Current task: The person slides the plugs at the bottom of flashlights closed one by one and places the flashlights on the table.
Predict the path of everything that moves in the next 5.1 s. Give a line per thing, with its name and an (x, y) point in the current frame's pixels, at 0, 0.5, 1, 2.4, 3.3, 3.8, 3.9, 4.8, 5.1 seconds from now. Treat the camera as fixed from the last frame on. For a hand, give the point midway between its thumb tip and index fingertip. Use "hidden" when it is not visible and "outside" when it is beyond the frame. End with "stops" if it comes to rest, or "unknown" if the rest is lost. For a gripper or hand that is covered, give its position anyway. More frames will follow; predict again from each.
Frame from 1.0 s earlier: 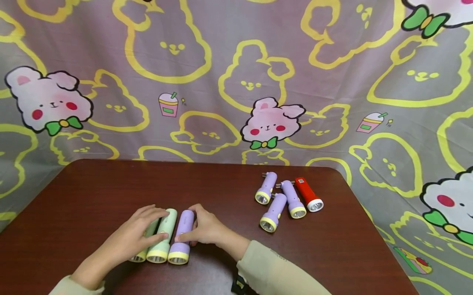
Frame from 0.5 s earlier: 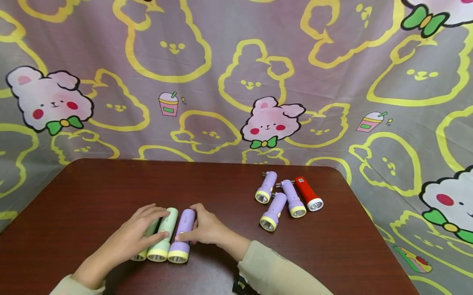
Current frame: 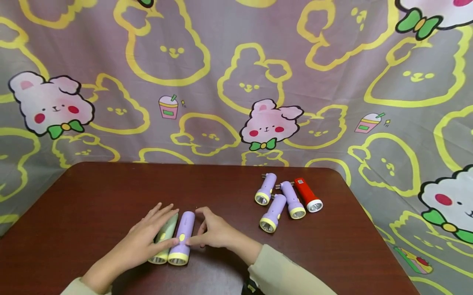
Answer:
purple flashlight with yellow rim: (266, 189) (266, 189) (266, 189) (266, 189) (265, 188) (264, 187) (264, 187) (263, 179) (260, 179)
right hand: (190, 227) (211, 223) (239, 209) (271, 181) (267, 180) (266, 181) (266, 180) (266, 173) (263, 173)

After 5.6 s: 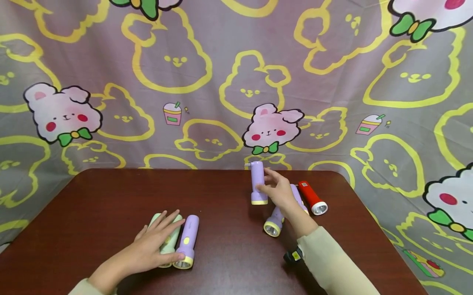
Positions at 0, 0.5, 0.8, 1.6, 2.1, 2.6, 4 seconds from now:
purple flashlight with yellow rim: (258, 183) (254, 189) (251, 194) (241, 206) (236, 211) (235, 212) (226, 215)
right hand: (260, 177) (256, 183) (252, 187) (241, 199) (236, 204) (234, 206) (224, 209)

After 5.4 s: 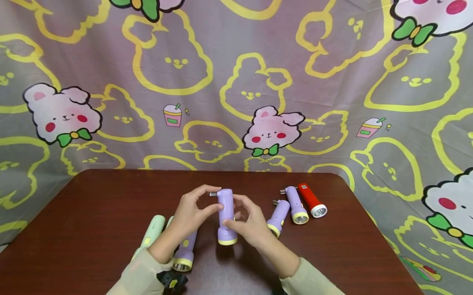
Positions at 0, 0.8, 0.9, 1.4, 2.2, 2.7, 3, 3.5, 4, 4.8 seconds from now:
left hand: (222, 199) (222, 200) (222, 200) (222, 202) (225, 202) (226, 200) (225, 199) (226, 199) (222, 199) (198, 213)

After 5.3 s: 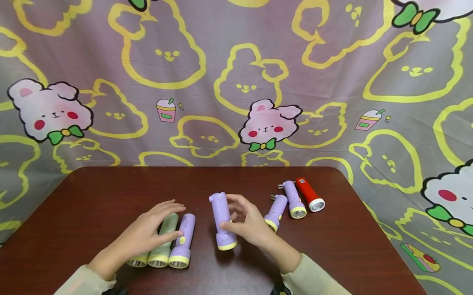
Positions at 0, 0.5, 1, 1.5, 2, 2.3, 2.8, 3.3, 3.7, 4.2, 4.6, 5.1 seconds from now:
purple flashlight with yellow rim: (222, 221) (219, 227) (213, 231) (213, 235) (211, 238) (208, 239) (206, 241) (204, 242) stops
left hand: (184, 221) (184, 225) (186, 228) (188, 232) stops
right hand: (221, 212) (215, 214) (207, 219) (206, 224) (204, 226) (202, 229) (198, 228) (199, 230) (199, 230) (203, 228) (217, 220) (239, 212)

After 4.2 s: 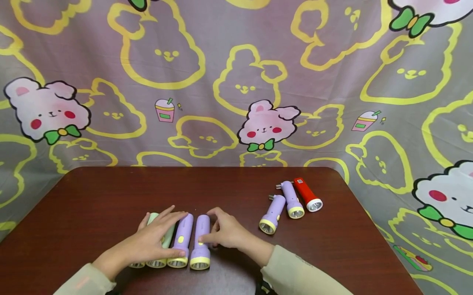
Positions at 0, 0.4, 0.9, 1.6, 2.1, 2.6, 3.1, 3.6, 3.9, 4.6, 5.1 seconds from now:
right hand: (202, 228) (216, 220) (239, 212) (272, 204) (278, 199) (274, 200) (270, 201) (268, 199) (268, 200) (271, 196) (274, 197)

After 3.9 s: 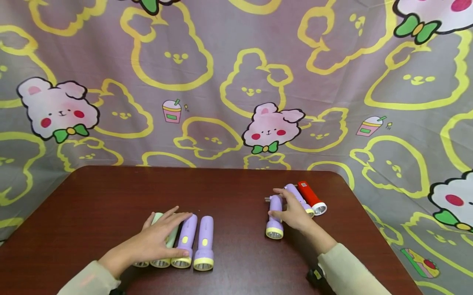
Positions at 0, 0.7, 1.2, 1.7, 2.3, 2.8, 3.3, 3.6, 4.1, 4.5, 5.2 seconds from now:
purple flashlight with yellow rim: (275, 217) (278, 213) (280, 212) (276, 211) (269, 212) (263, 212) (256, 213) (252, 216) (244, 218) (241, 219) (236, 221)
right hand: (271, 202) (275, 199) (278, 199) (275, 199) (268, 199) (262, 199) (254, 201) (249, 202) (240, 204) (239, 208) (233, 209)

